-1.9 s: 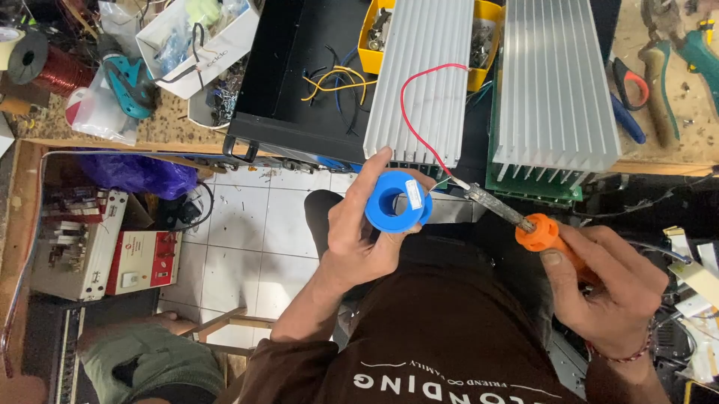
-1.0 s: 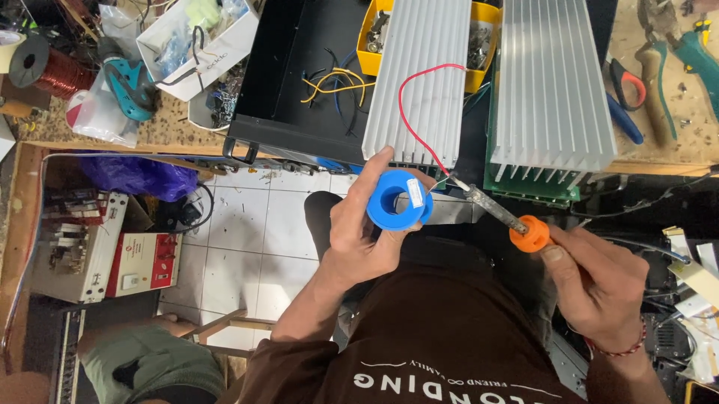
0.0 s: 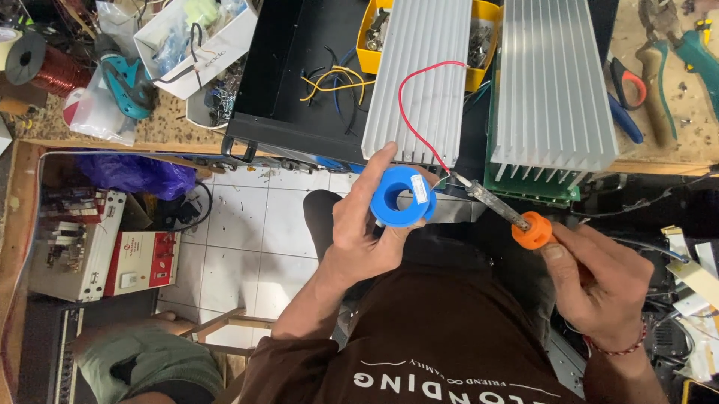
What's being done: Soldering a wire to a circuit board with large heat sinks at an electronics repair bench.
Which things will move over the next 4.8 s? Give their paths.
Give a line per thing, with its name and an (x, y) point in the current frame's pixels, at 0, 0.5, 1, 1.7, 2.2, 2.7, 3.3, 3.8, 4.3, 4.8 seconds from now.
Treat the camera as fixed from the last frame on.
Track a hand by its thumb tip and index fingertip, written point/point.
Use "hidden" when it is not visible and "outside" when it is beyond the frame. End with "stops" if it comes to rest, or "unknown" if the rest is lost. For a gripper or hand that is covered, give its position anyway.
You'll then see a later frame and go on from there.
blue solder spool: (403, 198) (402, 196) (405, 195) (409, 193) (410, 190) (333, 182) (254, 122) stops
orange-handled soldering iron: (531, 230) (529, 228) (530, 229) (530, 228) (532, 228) (549, 225) (570, 222) (584, 224) (596, 230) (554, 225)
short red wire: (400, 95) (400, 95) (400, 95) (400, 95) (400, 95) (400, 95) (400, 95) (400, 95) (395, 126) (318, 273)
left hand: (423, 214)/(394, 154) (423, 210)/(392, 151) (425, 213)/(394, 151) (429, 210)/(394, 149) (426, 208)/(396, 151) (339, 182)/(309, 140) (270, 129)/(226, 104) (365, 168)/(369, 138) (411, 151)/(432, 151) (292, 235)/(308, 227)
right hand: (551, 243)/(547, 228) (549, 242)/(548, 227) (546, 244)/(550, 227) (548, 242)/(551, 227) (549, 242)/(555, 227) (566, 237)/(566, 223) (581, 238)/(577, 223) (593, 238)/(575, 234) (606, 248)/(588, 255) (563, 242)/(550, 234)

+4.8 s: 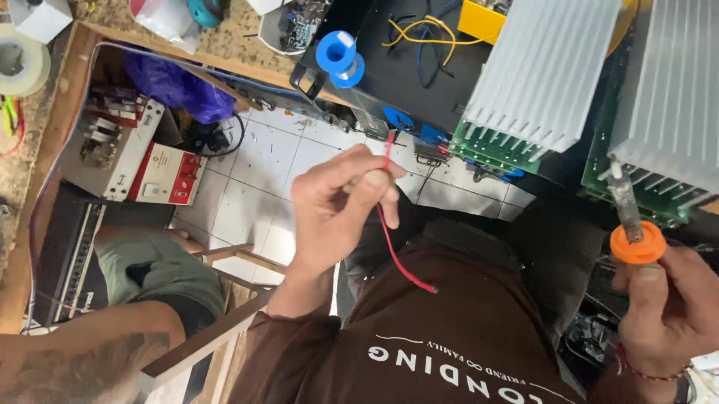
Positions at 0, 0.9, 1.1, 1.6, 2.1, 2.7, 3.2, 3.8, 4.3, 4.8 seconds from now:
orange-handled soldering iron: (637, 241) (593, 238) (590, 244) (585, 244) (576, 234) (564, 238) (564, 240) (564, 242) (575, 241) (586, 233)
short red wire: (384, 224) (421, 225) (425, 229) (420, 230) (422, 220) (419, 216) stops
left hand: (382, 175)/(400, 172) (436, 177)/(446, 177) (438, 182)/(445, 177) (436, 184)/(443, 167) (438, 177)/(448, 160) (433, 174)/(445, 159) (431, 178)/(442, 163) (435, 179)/(446, 164) (435, 179)/(447, 163) (439, 173)/(450, 159)
right hand: (645, 260)/(627, 249) (610, 256)/(621, 232) (609, 265)/(619, 241) (604, 268)/(617, 239) (596, 258)/(609, 228) (581, 261)/(594, 232) (581, 263)/(593, 234) (583, 265)/(597, 235) (596, 264)/(607, 236) (605, 256)/(618, 227)

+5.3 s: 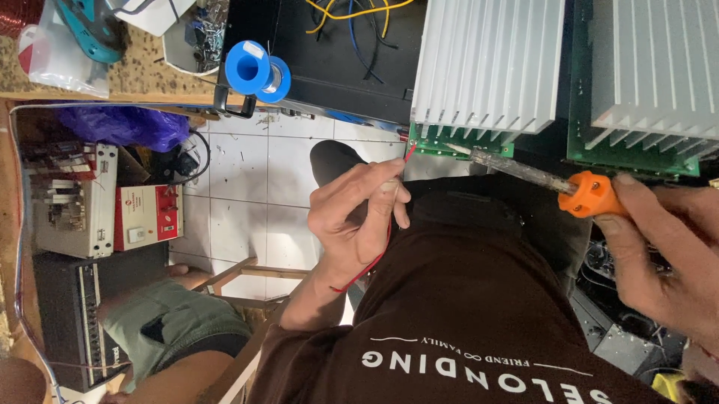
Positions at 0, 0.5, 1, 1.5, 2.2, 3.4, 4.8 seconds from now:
orange-handled soldering iron: (584, 194) (579, 190) (578, 188) (578, 188) (582, 186) (619, 227) (631, 287)
short red wire: (389, 233) (400, 235) (402, 235) (403, 234) (404, 234) (443, 261) (456, 261)
left hand: (391, 181)/(402, 166) (408, 181)/(422, 168) (410, 181)/(424, 168) (409, 179)/(423, 166) (405, 177)/(421, 166) (414, 204)/(417, 191) (424, 208)/(423, 194)
right hand: (612, 215)/(620, 182) (606, 220)/(616, 177) (606, 215)/(615, 175) (604, 220)/(617, 176) (610, 216)/(623, 173) (564, 272)/(566, 220) (519, 285)/(521, 274)

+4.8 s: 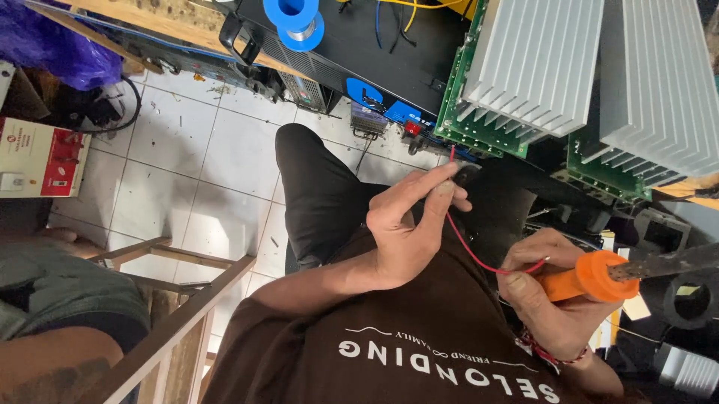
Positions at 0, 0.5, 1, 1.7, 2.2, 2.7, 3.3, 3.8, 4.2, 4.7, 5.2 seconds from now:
orange-handled soldering iron: (608, 276) (700, 215) (700, 148) (642, 221) (560, 220) (575, 217) (567, 206) (562, 200) stops
short red wire: (463, 241) (512, 217) (505, 178) (442, 225) (440, 222) (458, 215) (461, 215) (460, 214) (459, 211) (461, 211) (468, 209)
left hand: (448, 186)/(454, 170) (453, 181)/(462, 164) (436, 172)/(444, 156) (426, 178)/(437, 159) (429, 174)/(441, 155) (447, 168)/(460, 150) (449, 166)/(463, 148) (449, 164)/(462, 148) (449, 164)/(463, 148) (451, 164)/(465, 147) (455, 164)/(467, 147)
right hand: (512, 271)/(512, 263) (574, 192)/(593, 193) (568, 131)/(589, 138) (595, 235)/(585, 187) (565, 242)/(585, 200) (578, 238)/(602, 203) (573, 229)/(597, 187) (567, 227)/(590, 183) (567, 228)/(591, 182) (568, 232)/(591, 178) (566, 238)/(589, 181)

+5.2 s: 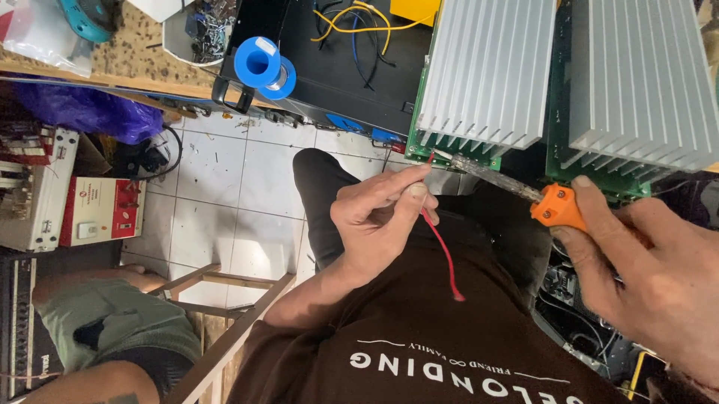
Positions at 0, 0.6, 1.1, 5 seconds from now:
short red wire: (436, 232) (446, 237) (440, 237) (401, 230)
left hand: (420, 188)/(426, 172) (423, 189)/(427, 174) (420, 187)/(428, 173) (408, 194)/(406, 159)
right hand: (567, 243)/(580, 182) (562, 235)/(576, 180) (566, 232)/(576, 184) (618, 232)/(618, 238)

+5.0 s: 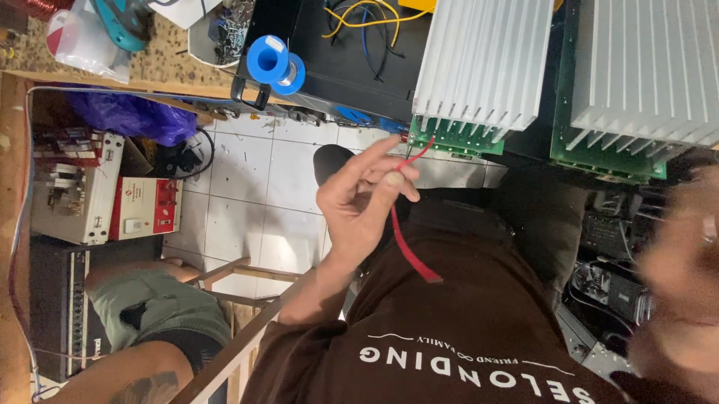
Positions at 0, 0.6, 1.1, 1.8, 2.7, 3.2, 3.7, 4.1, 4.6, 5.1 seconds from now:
short red wire: (394, 213) (390, 200) (379, 200) (395, 170) (425, 192) (421, 178) (421, 152) (417, 150) (417, 157) (416, 156)
left hand: (400, 178)/(397, 144) (415, 146)/(400, 145) (404, 149)/(392, 147) (389, 172)/(397, 162) (417, 192)/(419, 191) (406, 174)/(419, 176) (413, 147)/(411, 148) (413, 149)/(408, 152) (403, 157)/(410, 152) (403, 166)/(410, 163)
right hand: (629, 216)/(629, 223) (456, 132)/(439, 141) (463, 131)/(426, 141) (451, 161)/(425, 169) (443, 180)/(434, 175) (437, 177)/(434, 170) (436, 163)/(435, 156) (437, 162)/(439, 155) (439, 164)/(440, 164) (439, 156)/(440, 153)

